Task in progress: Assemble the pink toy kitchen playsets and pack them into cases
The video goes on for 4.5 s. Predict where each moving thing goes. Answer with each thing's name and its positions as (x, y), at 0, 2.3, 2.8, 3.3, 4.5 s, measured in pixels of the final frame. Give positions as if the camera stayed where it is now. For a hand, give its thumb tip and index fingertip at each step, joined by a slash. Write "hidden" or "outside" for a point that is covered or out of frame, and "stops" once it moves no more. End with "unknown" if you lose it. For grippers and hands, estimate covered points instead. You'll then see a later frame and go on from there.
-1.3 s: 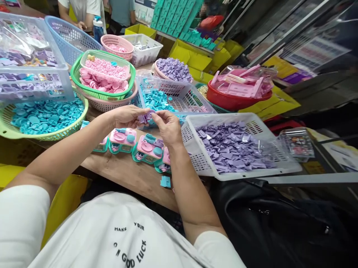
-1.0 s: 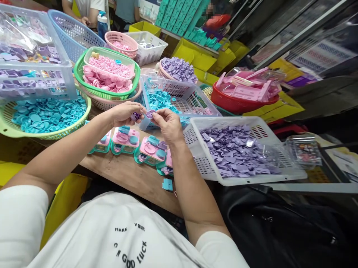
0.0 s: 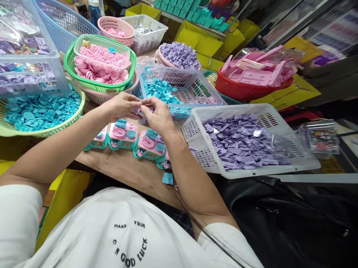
small purple toy parts: (138, 110) (205, 109) (97, 123) (95, 127) (96, 127)
left hand: (144, 104)/(143, 106) (220, 107)/(206, 112) (94, 123)/(95, 125) (95, 128)/(97, 127) (94, 133)/(97, 129)
right hand: (139, 107)/(139, 106) (192, 110)/(200, 110) (101, 126)/(98, 127) (101, 128)/(96, 132) (103, 128)/(95, 129)

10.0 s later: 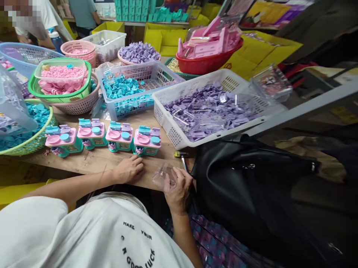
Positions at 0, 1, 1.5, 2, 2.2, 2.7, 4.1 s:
pink and teal toy kitchen playset: (147, 141) (147, 141) (147, 141) (147, 141) (154, 145) (151, 150) (161, 162)
clear plastic cover: (165, 177) (153, 178) (160, 172) (164, 171) (161, 172) (167, 174) (145, 151)
left hand: (141, 170)/(138, 170) (89, 121)/(86, 121) (125, 136)/(129, 117) (143, 147)/(145, 131) (148, 149)/(154, 131) (154, 156)/(149, 139) (169, 183)/(159, 144)
right hand: (167, 174)/(172, 165) (152, 191)/(160, 164) (156, 185)/(165, 157) (158, 181)/(174, 156) (158, 184)/(168, 158) (164, 179)/(175, 160) (153, 173)/(149, 141)

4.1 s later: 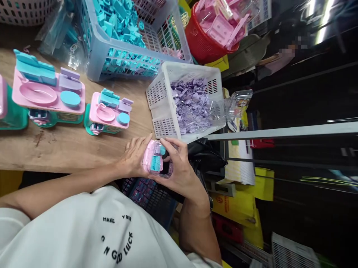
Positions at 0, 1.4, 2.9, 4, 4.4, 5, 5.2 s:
pink and teal toy kitchen playset: (154, 157) (154, 158) (152, 155) (137, 94) stops
pink and teal toy kitchen playset: (109, 113) (109, 113) (109, 113) (131, 141) (128, 138) (128, 140) (124, 136)
clear plastic cover: (163, 159) (162, 160) (159, 158) (145, 87) stops
clear plastic cover: hidden hidden hidden (216, 116) (143, 152) (146, 156) (145, 150)
left hand: (156, 177)/(152, 134) (152, 173)/(153, 139) (150, 172)/(152, 135) (135, 153)/(131, 115) (125, 159)/(132, 110) (125, 161)/(137, 115) (127, 159)/(126, 112)
right hand: (149, 173)/(159, 139) (150, 171)/(155, 141) (146, 173)/(159, 136) (233, 114)/(221, 114) (155, 147)/(149, 148) (139, 167)/(147, 138) (142, 163)/(151, 140)

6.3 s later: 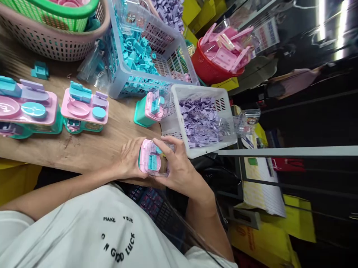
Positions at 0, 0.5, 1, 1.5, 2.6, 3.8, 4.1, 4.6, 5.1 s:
pink and teal toy kitchen playset: (150, 158) (151, 158) (151, 159) (151, 160) (151, 161) (150, 159) (149, 157) (153, 130) (153, 133)
clear plastic cover: (160, 159) (159, 160) (158, 160) (157, 161) (155, 160) (153, 158) (154, 158) (166, 129) (167, 130)
left hand: (150, 174)/(149, 141) (150, 174)/(148, 142) (152, 175)/(148, 143) (149, 173)/(148, 143) (150, 173)/(147, 142) (147, 173)/(147, 143) (148, 174)/(148, 140) (141, 155)/(152, 140) (83, 122)/(90, 87)
right hand: (152, 170)/(153, 139) (147, 172)/(153, 140) (147, 173)/(148, 141) (146, 172)/(144, 141) (148, 175)/(141, 141) (149, 172)/(135, 141) (145, 174)/(146, 139) (162, 137)/(176, 116) (255, 144)/(244, 143)

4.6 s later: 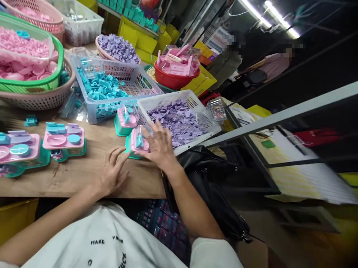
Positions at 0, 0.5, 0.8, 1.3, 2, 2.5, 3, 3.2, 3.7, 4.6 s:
pink and teal toy kitchen playset: (64, 141) (66, 145) (93, 150) (90, 154) (102, 156) (108, 161) stops
clear plastic cover: hidden (194, 131) (117, 175) (122, 177) (126, 193) (108, 161) stops
left hand: (123, 168)/(128, 151) (67, 151)/(68, 124) (97, 155)/(84, 130) (93, 172)/(88, 132) (110, 175)/(99, 140) (120, 175)/(107, 146) stops
right hand: (139, 147)/(144, 127) (200, 133)/(195, 134) (126, 165)/(121, 165) (122, 192)/(120, 160) (135, 210)/(119, 174) (111, 171)/(91, 145) (113, 173)/(93, 146) (115, 173)/(96, 144) (115, 172)/(92, 147) (117, 173)/(91, 144)

